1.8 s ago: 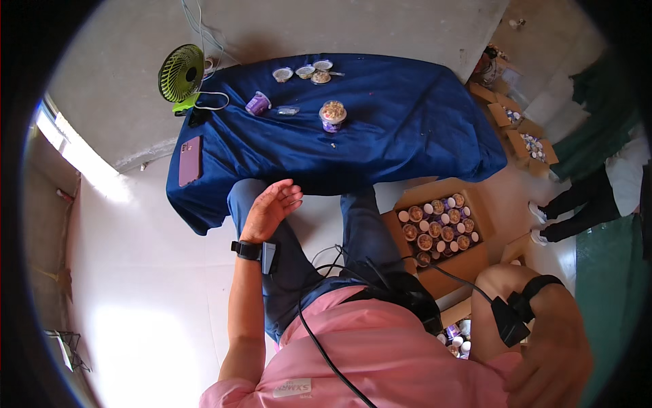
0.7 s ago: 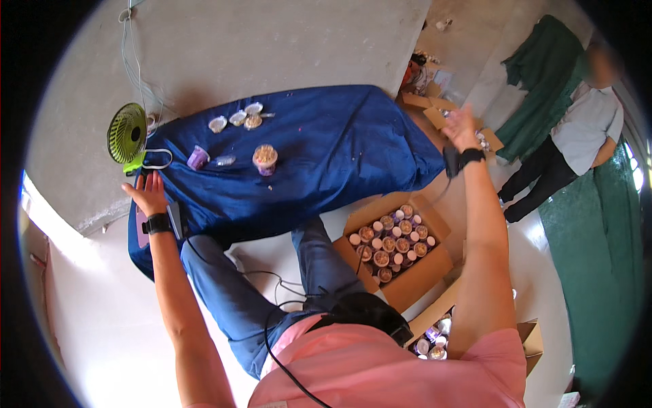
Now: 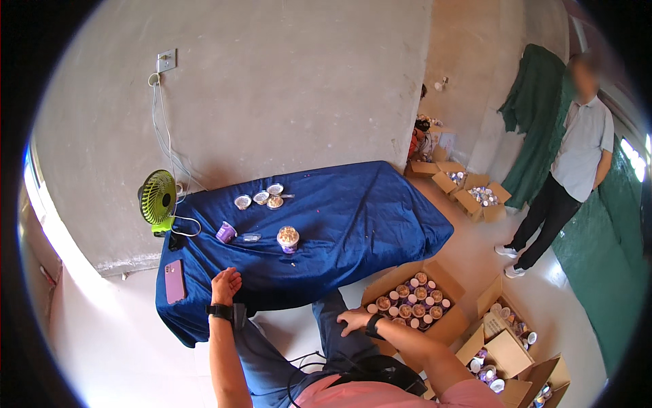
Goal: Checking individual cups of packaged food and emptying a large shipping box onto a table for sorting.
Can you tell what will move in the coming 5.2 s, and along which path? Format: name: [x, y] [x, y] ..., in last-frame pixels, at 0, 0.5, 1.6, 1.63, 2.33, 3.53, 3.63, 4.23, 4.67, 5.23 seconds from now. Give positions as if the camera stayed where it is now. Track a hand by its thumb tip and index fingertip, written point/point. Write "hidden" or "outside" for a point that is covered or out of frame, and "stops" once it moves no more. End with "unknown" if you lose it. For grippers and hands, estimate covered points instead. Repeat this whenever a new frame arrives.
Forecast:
left hand: [226, 268]/[232, 270] [255, 192]/[252, 182] [212, 207]/[219, 200] [216, 208]/[222, 201] [268, 248]/[269, 244] [245, 271]/[250, 271] stops
right hand: [339, 335]/[337, 322] [459, 153]/[445, 152] [444, 179]/[429, 181] [439, 181]/[424, 184] [302, 278]/[301, 278] [325, 280]/[333, 254] stops

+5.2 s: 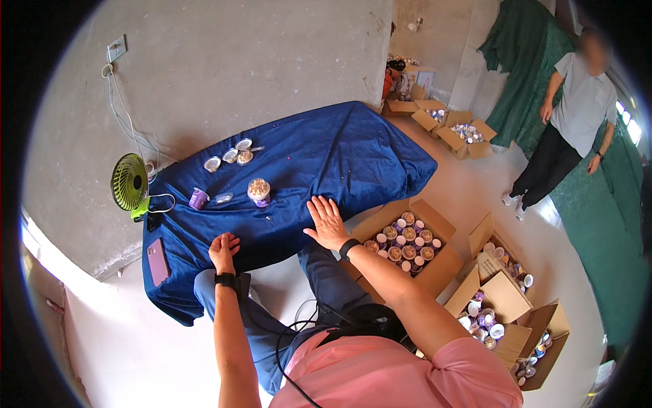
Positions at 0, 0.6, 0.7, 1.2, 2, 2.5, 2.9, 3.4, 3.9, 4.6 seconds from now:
purple yogurt cup with cereal-filled dome lid: [260, 193] [260, 193] [260, 193] [260, 193] [260, 193] [260, 193] [261, 188] [257, 198] [264, 201] [261, 206]
left hand: [224, 234]/[228, 233] [225, 233]/[230, 232] [225, 234]/[230, 234] [225, 230]/[230, 229] [227, 231]/[232, 230] [227, 232]/[233, 232] [231, 232]/[237, 232] [245, 193]/[266, 195] [248, 197]/[269, 203] [244, 204]/[265, 201]
right hand: [305, 229]/[310, 202] [307, 229]/[311, 201] [307, 230]/[311, 202] [308, 226]/[312, 198] [309, 228]/[313, 199] [286, 204]/[298, 181] [258, 202]/[264, 171] [263, 201]/[267, 179] [271, 180]/[275, 203] [269, 184]/[260, 191]

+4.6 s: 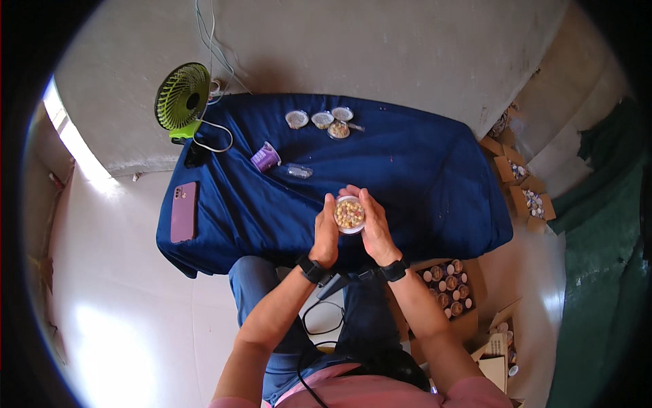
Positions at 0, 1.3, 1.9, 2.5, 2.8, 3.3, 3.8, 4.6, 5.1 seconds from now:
purple yogurt cup with cereal-filled dome lid: [349, 214] [329, 214] [393, 237] [388, 246] [382, 253] [381, 250] [391, 241] [241, 107] [352, 134]
left hand: [326, 197]/[349, 202] [312, 195]/[329, 195] [370, 208]/[387, 212] [368, 217]/[386, 221] [366, 220]/[380, 222] [369, 220]/[380, 223] [375, 243]/[376, 220] [222, 111]/[236, 105] [330, 128]/[330, 119]
right hand: [368, 191]/[350, 188] [389, 342]/[367, 338] [421, 216]/[387, 208] [416, 224]/[386, 210] [405, 227]/[383, 207] [405, 226]/[379, 211] [420, 227]/[390, 217] [571, 230]/[558, 224] [501, 189]/[494, 179]

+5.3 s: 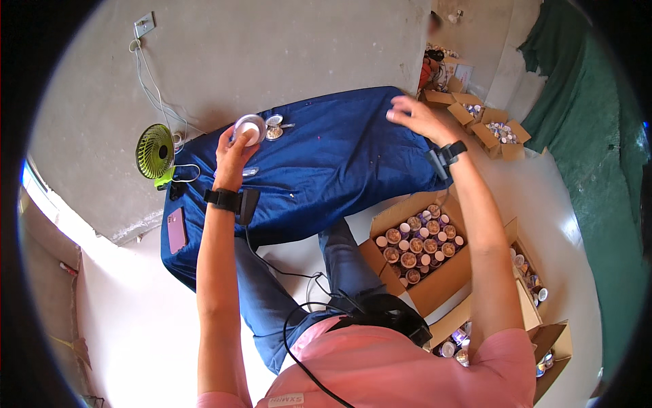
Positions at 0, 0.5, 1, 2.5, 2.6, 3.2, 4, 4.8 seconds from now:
purple yogurt cup with cereal-filled dome lid: [249, 131] [308, 163] [312, 175] [306, 213] [308, 213] [305, 234] stops
left hand: [252, 132]/[247, 124] [310, 180]/[296, 157] [315, 189]/[302, 167] [295, 215]/[295, 204] [297, 216]/[297, 204] [297, 236]/[298, 222] stops
right hand: [386, 122]/[390, 109] [314, 174]/[322, 147] [319, 187]/[325, 165] [380, 267]/[374, 268] [378, 264]/[373, 265] [381, 276]/[373, 280] [397, 304]/[390, 309] [317, 299]/[308, 304]

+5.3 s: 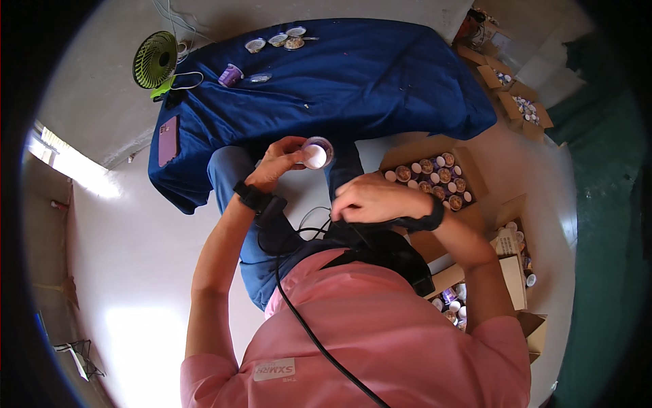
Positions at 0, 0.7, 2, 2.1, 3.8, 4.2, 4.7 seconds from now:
purple yogurt cup with cereal-filled dome lid: [317, 154] [317, 139] [282, 132] [293, 146] [209, 66] [371, 135] [371, 140]
left hand: [308, 154]/[309, 142] [314, 144]/[312, 132] [270, 138]/[279, 123] [277, 155]/[294, 129] [191, 69]/[202, 68] [368, 139]/[362, 123] [369, 149]/[361, 128]
right hand: [348, 216]/[338, 220] [372, 191]/[355, 166] [334, 151]/[322, 161] [354, 216]/[334, 223] [479, 94]/[467, 94] [379, 135]/[376, 115] [377, 147]/[380, 133]

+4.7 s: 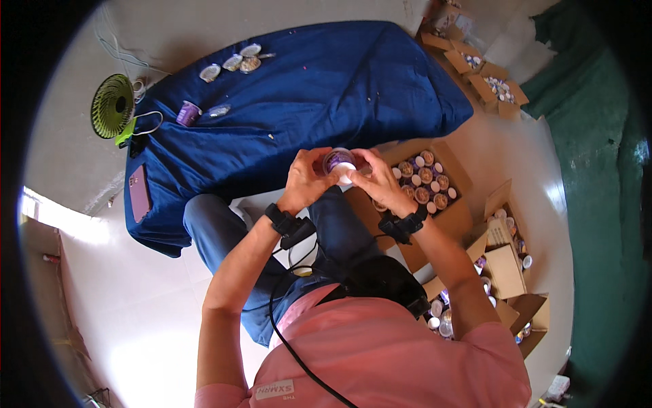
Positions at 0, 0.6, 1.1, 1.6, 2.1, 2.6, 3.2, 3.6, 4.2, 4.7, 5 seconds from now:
purple yogurt cup with cereal-filled dome lid: [341, 166] [399, 211] [397, 230] [407, 230] [406, 221] hidden hidden hidden hidden hidden hidden
purple yogurt cup with flat white top: [188, 114] [188, 114] [188, 114] [188, 114] [188, 114] [188, 114] [198, 113] [234, 111] [250, 111] stops
small spoon in clear plastic wrapper: [219, 110] [219, 110] [219, 110] [219, 110] [219, 110] [219, 110] [217, 113] [221, 84] [243, 71] hidden hidden
clear dome lid filled with cereal: [250, 64] [250, 64] [250, 64] [250, 64] [250, 64] [250, 64] [250, 64] [250, 64] [250, 64] [236, 65] [237, 63]
left hand: [340, 174]/[329, 152] [331, 181]/[327, 170] [314, 183]/[314, 176] [321, 185]/[320, 178] [320, 173]/[319, 165] [243, 105]/[243, 100] [205, 120]/[186, 108] [244, 120]/[224, 107] [253, 115]/[240, 94] [249, 113]/[241, 99] [242, 111]/[241, 105]
right hand: [348, 173]/[350, 154] [405, 206]/[405, 209] [394, 231]/[403, 232] [408, 226]/[416, 227] [392, 193]/[396, 193] [278, 110]/[281, 113] [231, 115]/[231, 108] [239, 85]/[237, 85] [253, 82]/[253, 74] [259, 74]/[263, 58] [255, 70]/[260, 55]

